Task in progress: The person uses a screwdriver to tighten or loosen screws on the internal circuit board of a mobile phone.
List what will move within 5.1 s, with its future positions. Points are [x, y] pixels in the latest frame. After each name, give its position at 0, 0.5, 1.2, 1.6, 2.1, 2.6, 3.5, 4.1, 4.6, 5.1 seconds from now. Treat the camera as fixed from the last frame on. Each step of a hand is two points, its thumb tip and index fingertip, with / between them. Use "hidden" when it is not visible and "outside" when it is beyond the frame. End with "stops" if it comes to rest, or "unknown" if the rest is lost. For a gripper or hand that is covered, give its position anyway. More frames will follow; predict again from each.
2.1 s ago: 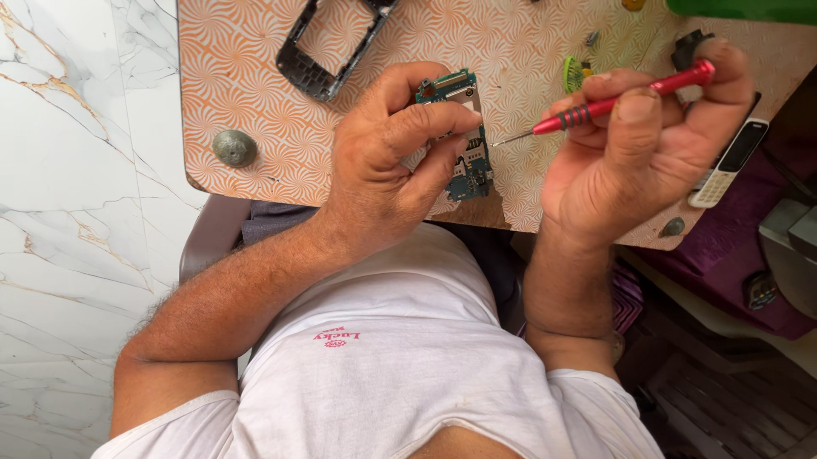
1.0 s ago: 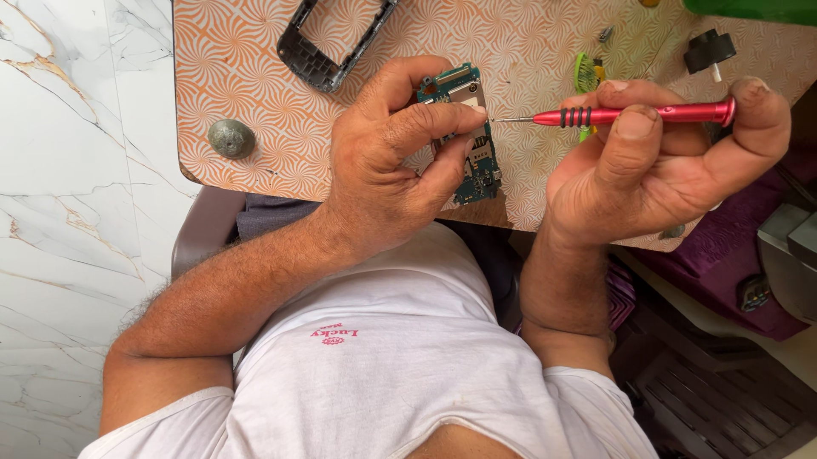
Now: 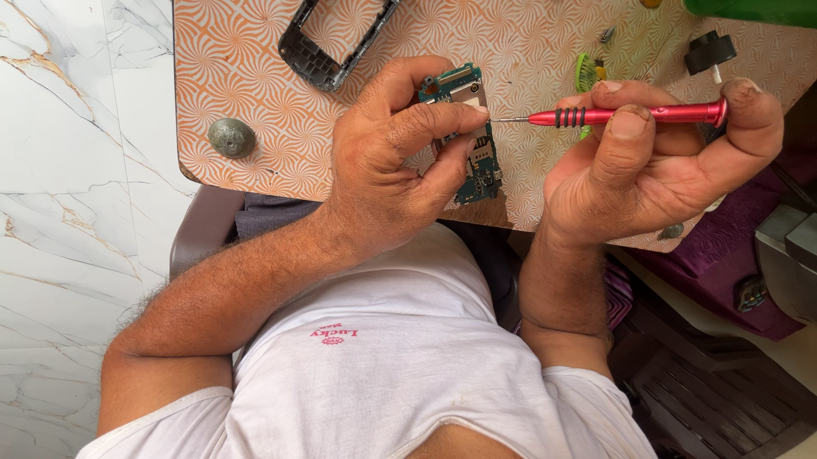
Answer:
red precision screwdriver: [613, 116] [612, 116] [608, 127] [605, 143] [590, 165] [588, 161] [586, 156] stops
right hand: [636, 110]/[743, 92] [637, 112]/[743, 95] [630, 124]/[749, 114] [627, 144]/[742, 148] [603, 182]/[720, 186] [602, 178]/[720, 179] [605, 170]/[717, 173] [605, 169]/[713, 174] [601, 172]/[718, 174] [593, 164]/[716, 172]

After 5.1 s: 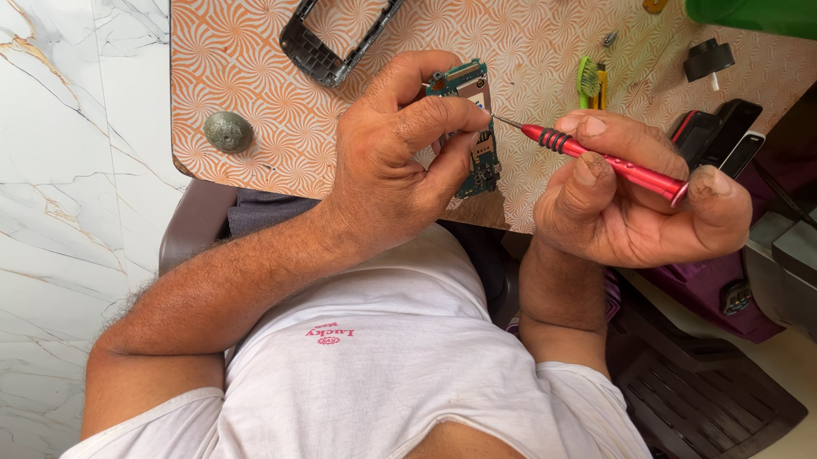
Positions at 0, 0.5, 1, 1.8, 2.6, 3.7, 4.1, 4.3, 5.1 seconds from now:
red precision screwdriver: [591, 154] [586, 161] [582, 166] [580, 163] [577, 165] [568, 163] stops
left hand: [472, 134]/[477, 121] [468, 132]/[477, 102] stops
right hand: [601, 162]/[723, 172] [580, 162]/[725, 179] [556, 163]/[706, 182] [545, 157]/[707, 184] [546, 161]/[694, 191] [548, 163]/[675, 176] [552, 174]/[647, 172] [550, 187]/[630, 184] [563, 193]/[630, 180]

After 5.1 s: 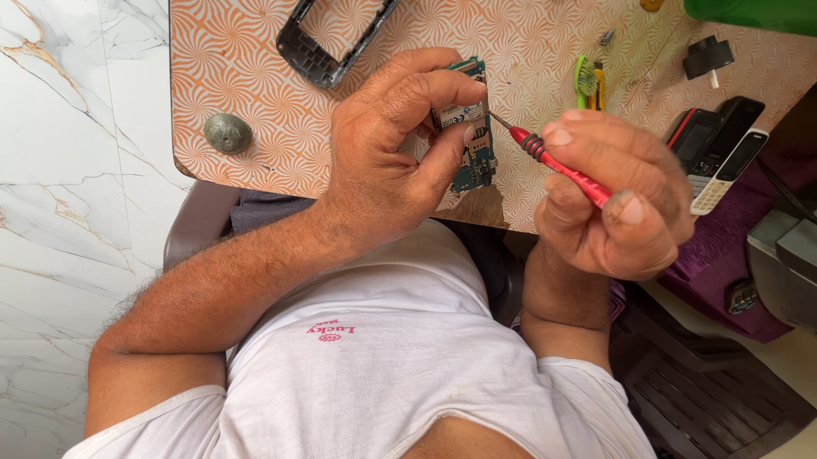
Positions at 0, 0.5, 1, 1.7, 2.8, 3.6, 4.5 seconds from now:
red precision screwdriver: [558, 164] [557, 164] [555, 165] [559, 160] [570, 157] [609, 148] [583, 142]
green phone circuit board: [462, 124] [463, 123] [461, 123] [462, 124] [463, 123] [475, 124] [479, 119]
left hand: [463, 129]/[469, 99] [464, 130]/[469, 98] [463, 128]/[469, 99] [463, 128]/[469, 98] [464, 127]/[471, 97] [465, 125]/[496, 55] [461, 102]/[491, 63]
right hand: [558, 189]/[623, 175] [556, 191]/[627, 181] [567, 201]/[620, 187] [576, 190]/[623, 178] [569, 173]/[643, 153] [602, 154]/[699, 129] [574, 145]/[643, 119]

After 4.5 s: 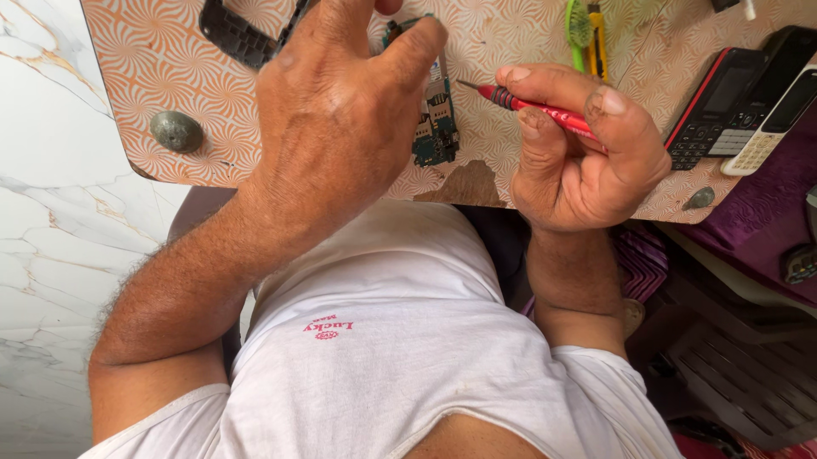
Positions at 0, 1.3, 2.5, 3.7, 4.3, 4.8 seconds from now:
red precision screwdriver: [543, 112] [506, 93] [499, 92] [475, 160] [498, 170] [504, 162]
green phone circuit board: [430, 96] [419, 86] [418, 87] [436, 123] [449, 120] [454, 115]
left hand: [410, 77]/[430, 28] [398, 79]/[415, 48] [396, 81]/[417, 43] [414, 99]/[427, 89] [400, 94]/[450, 72] [413, 83]/[441, 80]
right hand: [538, 116]/[606, 76] [501, 102]/[549, 76] [498, 96]/[527, 73] [422, 171]/[464, 143] [456, 162]/[492, 140] [459, 160]/[494, 133]

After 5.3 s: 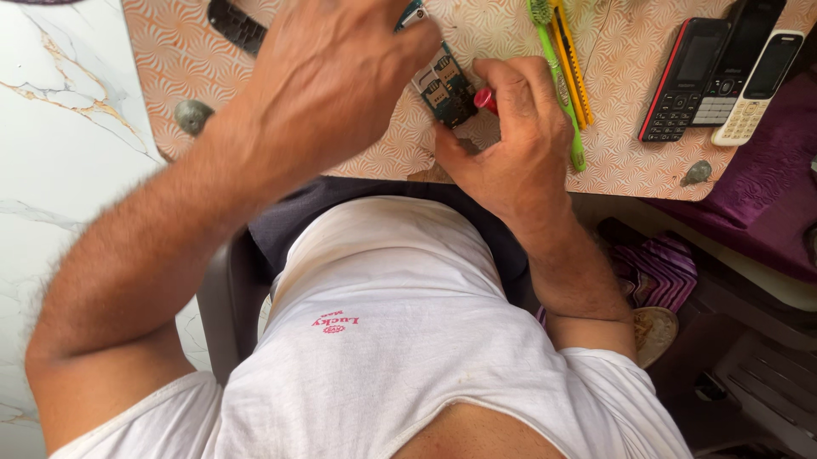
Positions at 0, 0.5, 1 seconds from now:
red precision screwdriver: [485, 98] outside outside
green phone circuit board: [434, 66] [427, 35] [424, 28]
right hand: [453, 118]/[478, 74] [519, 4]/outside [506, 3]/outside

